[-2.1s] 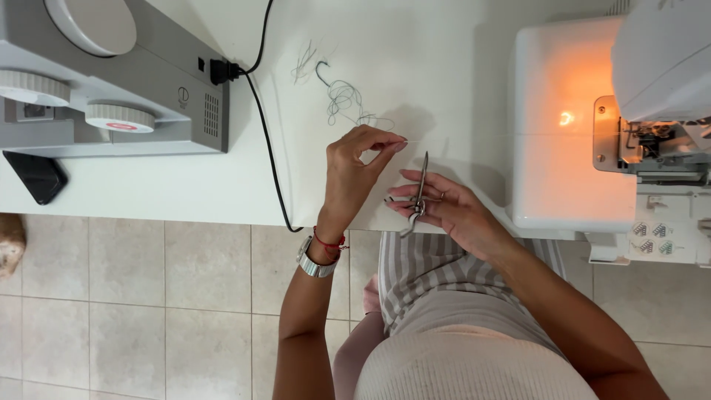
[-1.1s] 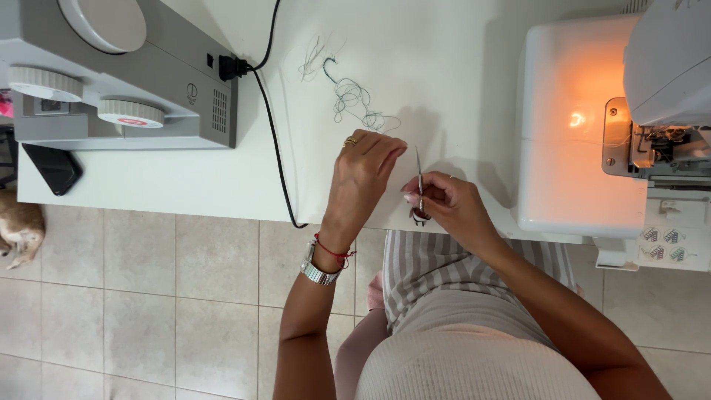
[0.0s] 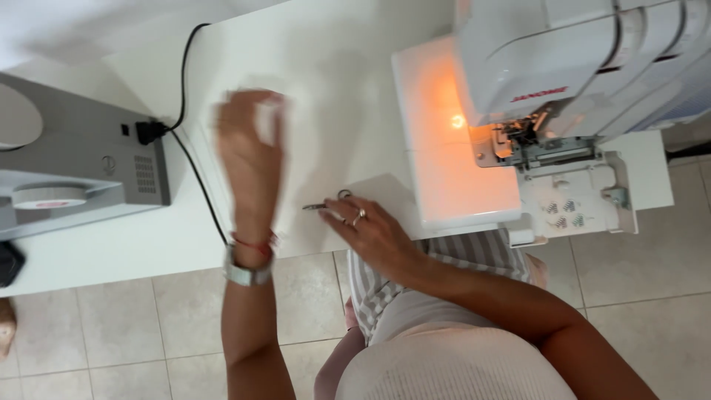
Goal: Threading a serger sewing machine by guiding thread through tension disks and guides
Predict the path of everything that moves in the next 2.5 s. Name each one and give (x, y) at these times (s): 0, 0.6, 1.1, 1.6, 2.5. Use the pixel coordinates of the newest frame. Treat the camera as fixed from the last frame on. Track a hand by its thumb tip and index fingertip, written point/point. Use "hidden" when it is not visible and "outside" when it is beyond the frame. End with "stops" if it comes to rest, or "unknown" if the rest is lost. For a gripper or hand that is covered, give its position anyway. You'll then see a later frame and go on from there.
small metal scissors: (336, 204) (360, 209) stops
white serger front cover: (572, 202) (572, 202) (572, 202) (572, 202) (609, 199)
serger thread strand: hidden hidden hidden (566, 189) (487, 224)
left hand: (284, 106)/(274, 96) (404, 155)/(394, 183) (385, 171)/(386, 158) (493, 202)/(505, 193) (490, 274)/(491, 275)
right hand: (362, 223)/(323, 213) (647, 234)/(652, 237) (507, 196)/(510, 176) (583, 210)/(583, 202) (646, 211)/(675, 179)

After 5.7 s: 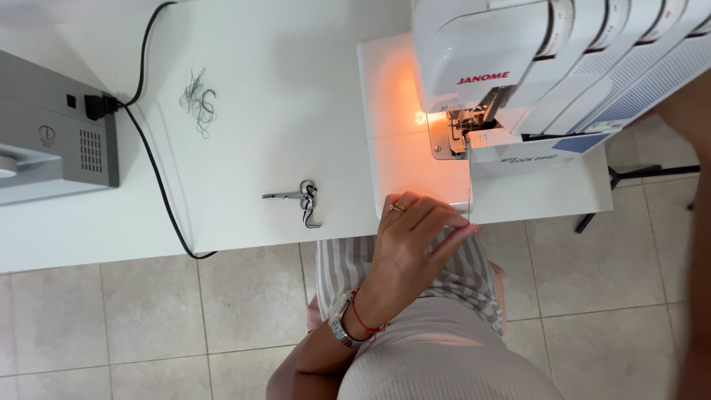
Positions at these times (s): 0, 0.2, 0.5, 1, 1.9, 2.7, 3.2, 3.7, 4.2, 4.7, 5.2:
serger thread strand: (470, 189) (471, 194) (466, 198) (466, 200) (462, 200) (453, 197) (439, 225) (454, 131) hidden hidden hidden
left hand: (477, 224)/(465, 226) (476, 245)/(459, 242) (467, 250)/(453, 250) (464, 252)/(450, 253) (449, 260)/(451, 242) (429, 281)/(434, 285) (427, 286)/(431, 275) (427, 195)/(411, 133) (409, 194)/(408, 139) (412, 201)/(412, 148) (413, 204)/(413, 150)

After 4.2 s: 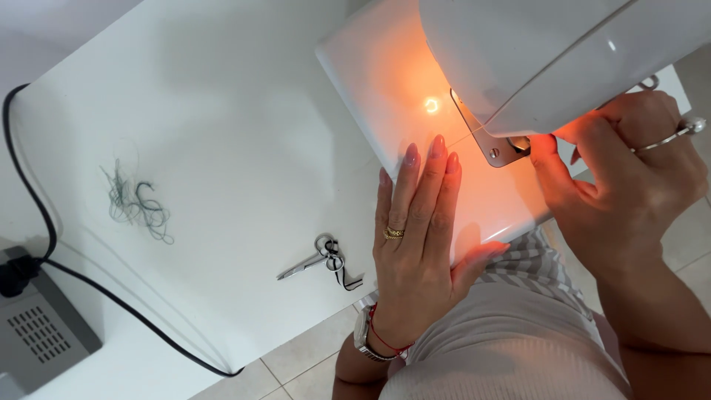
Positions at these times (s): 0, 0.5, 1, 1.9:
right hand: (572, 114)/(574, 153) (587, 125)/(577, 157) (586, 135)/(576, 155) (586, 128)/(576, 158)

